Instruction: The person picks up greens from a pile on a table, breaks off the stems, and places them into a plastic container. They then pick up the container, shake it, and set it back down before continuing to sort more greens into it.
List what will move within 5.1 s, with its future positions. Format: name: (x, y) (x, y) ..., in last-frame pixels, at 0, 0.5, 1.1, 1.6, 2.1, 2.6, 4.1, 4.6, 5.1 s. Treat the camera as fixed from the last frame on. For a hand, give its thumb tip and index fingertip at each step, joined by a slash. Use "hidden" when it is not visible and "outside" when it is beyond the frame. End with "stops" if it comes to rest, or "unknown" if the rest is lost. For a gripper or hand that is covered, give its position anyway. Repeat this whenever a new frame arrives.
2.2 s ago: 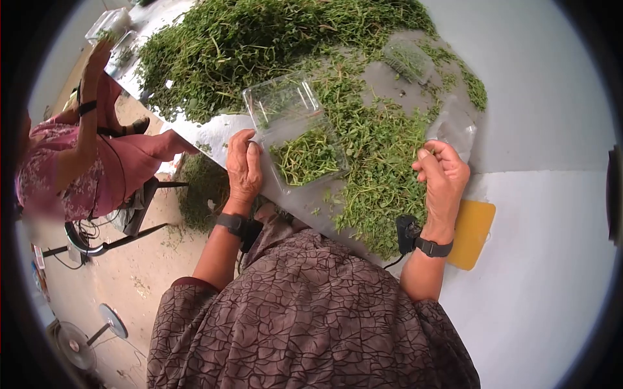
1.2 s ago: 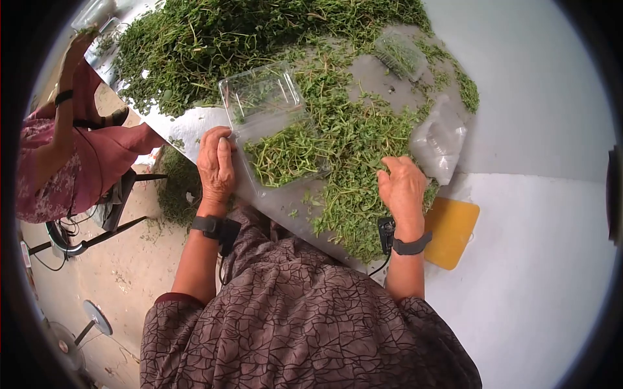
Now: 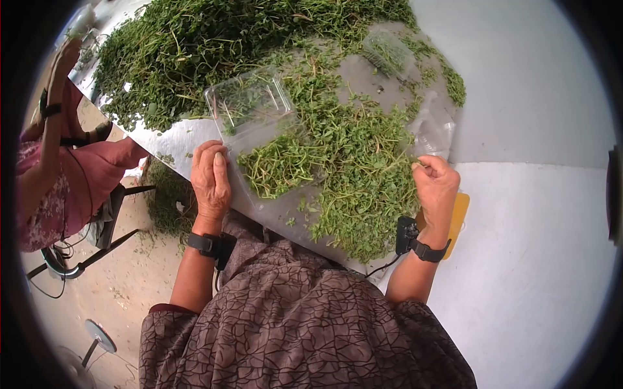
green leafy sprig: hidden hidden hidden hidden hidden hidden hidden (376, 166) (350, 160)
left hand: (218, 154)/(224, 150) (219, 155)/(224, 150) (218, 155)/(224, 151) (224, 156)/(226, 151) (239, 162)/(231, 156) (236, 160)/(231, 156) (235, 159)/(233, 157) (235, 159)/(232, 159) (228, 157)/(230, 160)
right hand: (414, 168)/(416, 162) (328, 167)/(331, 149) (384, 155)/(389, 148) (385, 155)/(387, 158) (398, 154)/(393, 153) (399, 158)/(396, 154) (395, 171)/(400, 165) (385, 174)/(384, 171) (368, 162)/(369, 152)

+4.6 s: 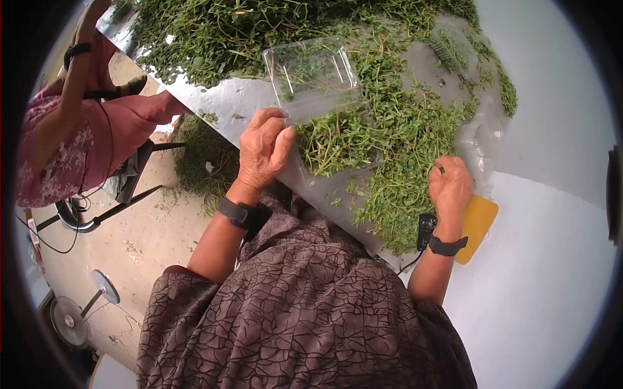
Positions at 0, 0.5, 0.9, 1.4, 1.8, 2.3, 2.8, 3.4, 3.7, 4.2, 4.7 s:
green leafy sprig: (431, 161) (419, 152) hidden hidden hidden hidden hidden hidden hidden hidden hidden
green leafy sprig: hidden hidden hidden hidden hidden (434, 167) (423, 144) hidden hidden hidden hidden
green leafy sprig: hidden hidden hidden hidden hidden hidden hidden hidden hidden (417, 156) (404, 156)
right hand: (438, 171)/(438, 168) (436, 159)/(440, 149) (415, 156)/(418, 141) (436, 174)/(438, 157) (456, 173)/(455, 168) (437, 175)/(445, 169) (448, 166)/(451, 159) (429, 165)/(437, 150) (428, 171)/(430, 168) (423, 168)/(426, 168) (416, 164)/(419, 150)

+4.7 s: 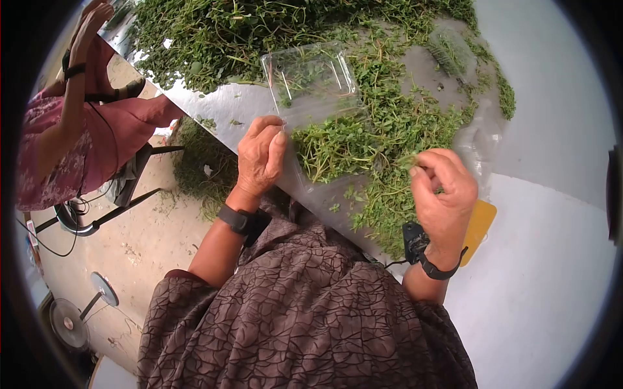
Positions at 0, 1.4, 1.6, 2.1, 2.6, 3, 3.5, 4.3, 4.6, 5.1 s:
clear plastic clamshell container: (321, 115) (331, 121) (331, 121) (334, 118) (337, 120) (339, 124) (334, 120) stops
left hand: (281, 132)/(282, 136) (261, 142)/(270, 129) (298, 198)/(304, 161) (304, 188)/(313, 178) (312, 166)/(327, 161) (320, 176)/(346, 153) (315, 184)/(319, 166) (318, 179)/(329, 160) (305, 185)/(330, 170) (314, 191)/(333, 174)
right hand: (414, 171)/(417, 158) (384, 185)/(389, 168) (380, 187)/(387, 163) (370, 188)/(376, 167) (366, 190)/(371, 168) (367, 188)/(376, 165) (359, 183)/(365, 165) (370, 189)/(379, 167) (380, 199)/(387, 179) (368, 201)/(378, 179)

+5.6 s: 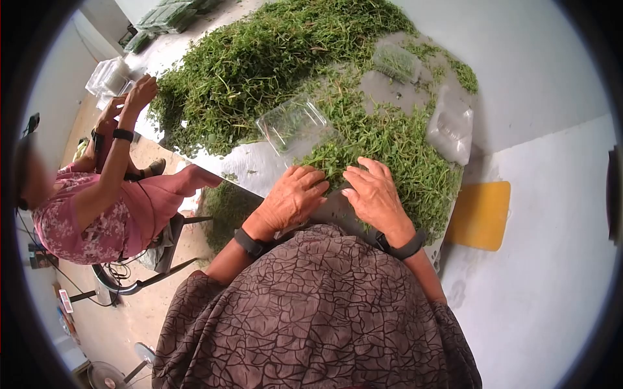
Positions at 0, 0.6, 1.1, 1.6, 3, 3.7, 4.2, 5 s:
clear plastic clamshell container: (312, 144) (310, 144) (308, 149) (309, 145) (305, 148) (291, 151) (287, 156) (284, 156)
left hand: (320, 202)/(327, 185) (322, 203)/(327, 182) (290, 190)/(295, 171) (318, 206)/(321, 186) (267, 142)/(271, 139) (266, 164)/(268, 155) (262, 170)/(265, 159) (279, 176)/(274, 162)
right hand: (348, 192)/(349, 173) (338, 185)/(338, 168) (359, 158)/(356, 141) (351, 150)/(356, 152) (357, 179)/(356, 168) (349, 184)/(357, 156) (343, 178)/(343, 157) (391, 143)/(394, 149)

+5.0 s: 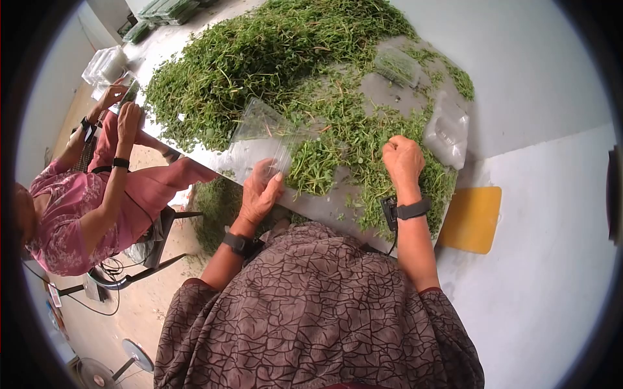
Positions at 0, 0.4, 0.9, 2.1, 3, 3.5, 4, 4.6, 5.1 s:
clear plastic clamshell container: (285, 155) (284, 153) (286, 154) (286, 153) (283, 156) (289, 152) (313, 162) stops
green leafy sprig: (380, 147) (333, 150) hidden hidden hidden hidden hidden hidden hidden
left hand: (279, 175)/(274, 161) (280, 175)/(275, 160) (283, 177)/(277, 162) (281, 179)/(275, 162) (282, 180)/(275, 161) (283, 185)/(277, 166) (287, 194)/(282, 170) (295, 192)/(287, 186) (285, 147)/(278, 138)
right hand: (390, 146)/(393, 153) (346, 147)/(342, 141) (370, 161)/(377, 155) (346, 175)/(348, 169) (304, 206)/(303, 195) (303, 203)/(304, 188) (335, 194)/(346, 179) (355, 175)/(344, 170) (348, 178)/(346, 169)

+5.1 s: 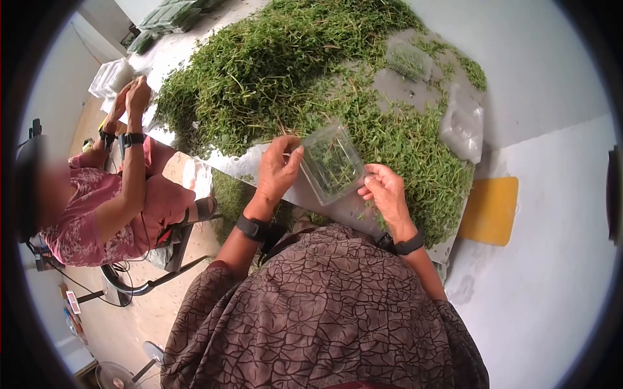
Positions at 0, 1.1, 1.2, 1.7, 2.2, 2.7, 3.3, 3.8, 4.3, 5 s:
clear plastic clamshell container: (331, 162) (335, 191) (336, 192) (337, 195) stops
left hand: (301, 149)/(294, 140) (307, 160)/(319, 164) (311, 164)/(322, 167) (313, 172)/(321, 158) (316, 175)/(324, 166) (319, 174)/(326, 168) (319, 176)/(325, 176) (320, 175)/(327, 169) (316, 174)/(322, 162) (317, 174)/(322, 159)
right hand: (366, 177)/(363, 168) (376, 180)/(369, 173) (376, 180)/(369, 173) (376, 181)/(369, 176) (374, 179)/(368, 176) (374, 180)/(368, 177) (350, 167)/(337, 154) (346, 170)/(343, 173) (355, 166)/(358, 169) (355, 168)/(359, 175)

